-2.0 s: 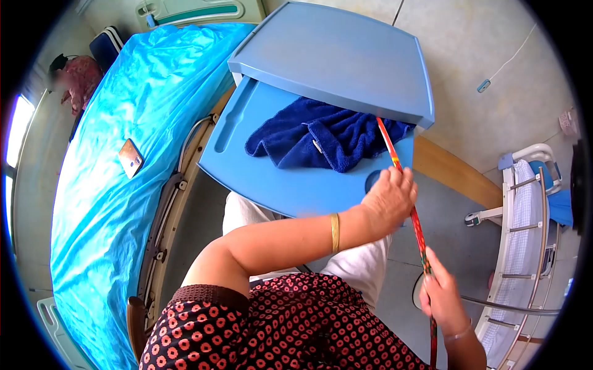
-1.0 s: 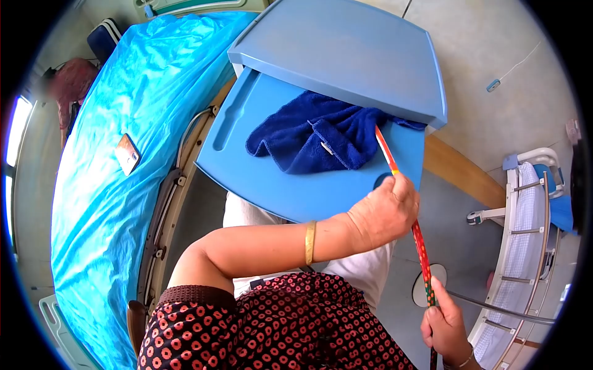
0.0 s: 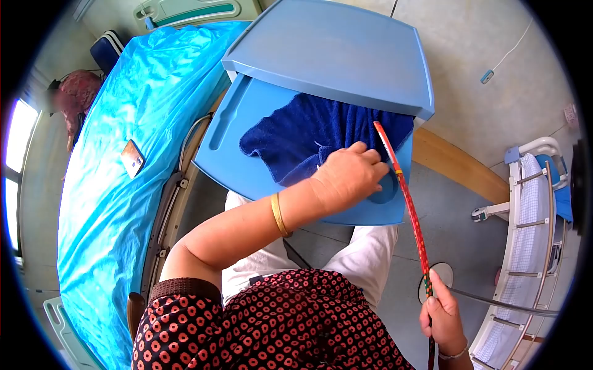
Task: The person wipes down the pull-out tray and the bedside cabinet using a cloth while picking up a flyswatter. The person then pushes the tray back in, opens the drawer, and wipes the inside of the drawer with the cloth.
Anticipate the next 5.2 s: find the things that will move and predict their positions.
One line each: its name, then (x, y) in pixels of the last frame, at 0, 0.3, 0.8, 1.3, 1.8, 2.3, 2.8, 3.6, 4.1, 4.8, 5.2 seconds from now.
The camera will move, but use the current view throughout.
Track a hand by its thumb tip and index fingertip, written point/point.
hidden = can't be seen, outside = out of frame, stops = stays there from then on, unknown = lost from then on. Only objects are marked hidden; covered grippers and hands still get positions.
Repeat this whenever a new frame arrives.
dark blue cloth: (320, 137) (313, 136) (313, 136) (313, 136) (313, 136) (313, 136) (313, 136) (313, 136) (313, 136) (313, 136) (244, 97)
red flyswatter with dotted handle: (429, 287) (423, 261) (420, 246) (426, 233) (392, 216) (423, 243) (399, 242) (374, 220) (337, 178) (355, 212) (421, 231)
left hand: (373, 185)/(379, 176) (396, 178)/(399, 160) (407, 167)/(409, 145) (401, 184)/(395, 144) (358, 163)/(338, 122) (383, 198)/(368, 149) (347, 169)/(340, 142) (329, 173)/(309, 129) (283, 130)/(274, 103) (273, 139)/(261, 131) (265, 116)/(253, 89)
right hand: (431, 299)/(430, 272) (425, 271)/(423, 244) (422, 249)/(421, 225) (425, 231)/(422, 209) (385, 212)/(380, 187) (425, 254)/(416, 224) (405, 255)/(395, 224) (374, 227)/(364, 199) (330, 185)/(324, 159) (345, 225)/(337, 189) (412, 247)/(414, 201)

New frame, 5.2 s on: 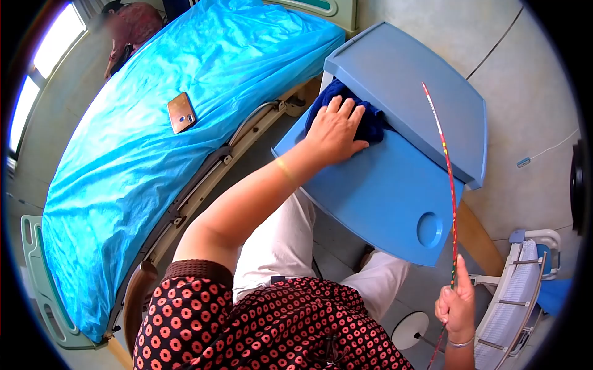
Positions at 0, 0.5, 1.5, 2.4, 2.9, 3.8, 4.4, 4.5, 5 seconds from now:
dark blue cloth: (347, 109) (354, 125) (378, 178) (383, 217) (357, 210) (345, 207) (277, 136) (253, 104) (321, 125)
red flyswatter with dotted handle: (453, 279) (438, 286) (424, 286) (427, 292) (441, 312) (411, 263) (425, 276) (426, 276) (406, 277)
left hand: (362, 137)/(360, 107) (365, 163)/(368, 155) (384, 252)/(384, 247) (407, 229)/(408, 219) (384, 244)/(388, 230) (370, 240)/(374, 226) (238, 114)/(264, 96) (216, 88)/(237, 69) (349, 160)/(352, 133)
right hand: (444, 290)/(454, 255) (430, 293)/(444, 265) (414, 295)/(431, 270) (416, 298)/(436, 274) (431, 319)/(447, 297) (406, 273)/(417, 251) (419, 283)/(430, 260) (419, 286)/(431, 263) (405, 288)/(410, 260)

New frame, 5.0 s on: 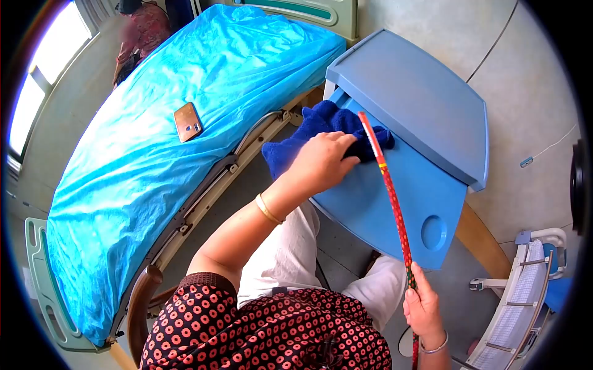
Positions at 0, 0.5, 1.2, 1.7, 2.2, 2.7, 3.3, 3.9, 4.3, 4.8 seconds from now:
red flyswatter with dotted handle: (411, 280) (543, 167) (209, 106) (171, 225) (222, 176) (216, 216) (241, 178) (241, 176) (237, 176) (167, 227)
left hand: (352, 165)/(355, 139) (362, 200)/(373, 185) (109, 169)/(162, 135) unknown

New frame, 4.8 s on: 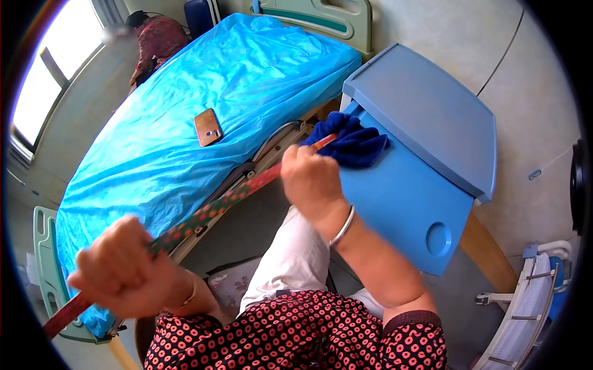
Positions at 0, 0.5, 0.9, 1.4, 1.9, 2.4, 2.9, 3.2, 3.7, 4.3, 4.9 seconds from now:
red flyswatter with dotted handle: (195, 222) (227, 196) (219, 184) (238, 210) (209, 210) (208, 215) (201, 209) (230, 198) (232, 206) (260, 198) (253, 194)
left hand: (76, 268)/(125, 279) (123, 227)/(163, 242) (129, 209)/(164, 226) (145, 249)/(192, 266) (95, 245)/(143, 271) (107, 242)/(154, 265) (119, 221)/(161, 233) (215, 175)/(245, 197) (199, 197)/(227, 212) (228, 189)/(254, 200) (235, 183)/(259, 193)
right hand: (297, 159)/(303, 154) (309, 148)/(316, 139) (314, 136)/(319, 130) (317, 147)/(321, 139) (341, 216)/(340, 199) (360, 239)/(360, 222) (363, 245)/(347, 248) stops

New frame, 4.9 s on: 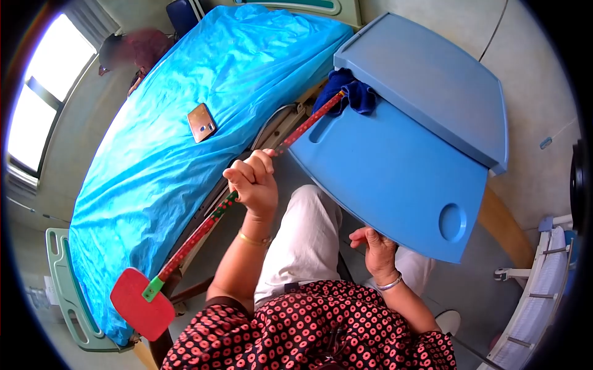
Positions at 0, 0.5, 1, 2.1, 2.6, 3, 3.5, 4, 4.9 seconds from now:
dark blue cloth: (347, 93) (347, 93) (347, 93) (325, 94) (298, 132) (348, 152) (403, 177) (364, 151) (350, 132)
red flyswatter with dotted handle: (243, 185) (242, 177) (145, 210) (181, 196) (181, 204) (182, 206) (200, 205) (206, 198) (202, 208)
left hand: (221, 176)/(250, 184) (224, 163)/(251, 174) (83, 223)/(112, 238) (144, 206)/(168, 211) (148, 205)/(173, 210) (149, 205)/(175, 212) (170, 203)/(191, 208) (181, 192)/(200, 200) (181, 198)/(196, 209)
right hand: (371, 228)/(357, 234) (366, 224)/(354, 232) (363, 230)/(351, 231) (340, 91)/(338, 95) (326, 157)/(327, 163) (436, 193)/(435, 198) (430, 194)/(439, 167) (371, 131)/(365, 112) (344, 100)/(349, 101)

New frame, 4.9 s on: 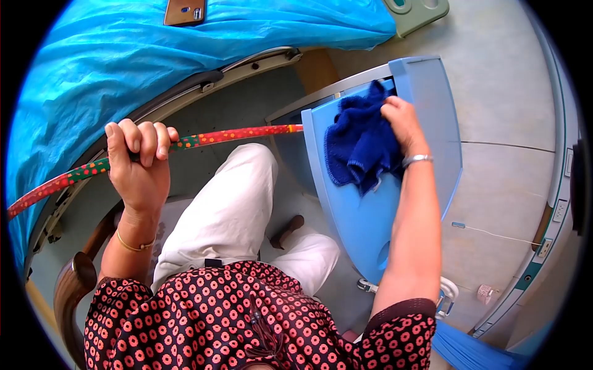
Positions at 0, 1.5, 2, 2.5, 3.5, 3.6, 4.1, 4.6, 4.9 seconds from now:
dark blue cloth: (363, 141) (357, 143) (354, 137) (359, 124) (384, 157) (389, 173) (385, 300) (408, 221) (388, 203)
red flyswatter with dotted handle: (144, 154) hidden (152, 155) (139, 162) (189, 195) (199, 200) (193, 181) (172, 187) (146, 199)
right hand: (381, 108)/(378, 108) (382, 117)/(386, 112) (374, 112)/(378, 114) (397, 101)/(401, 89) (395, 151)/(401, 150) (402, 170)/(407, 170) (405, 287)/(401, 288) (417, 251)/(425, 236) (376, 202)/(391, 180)

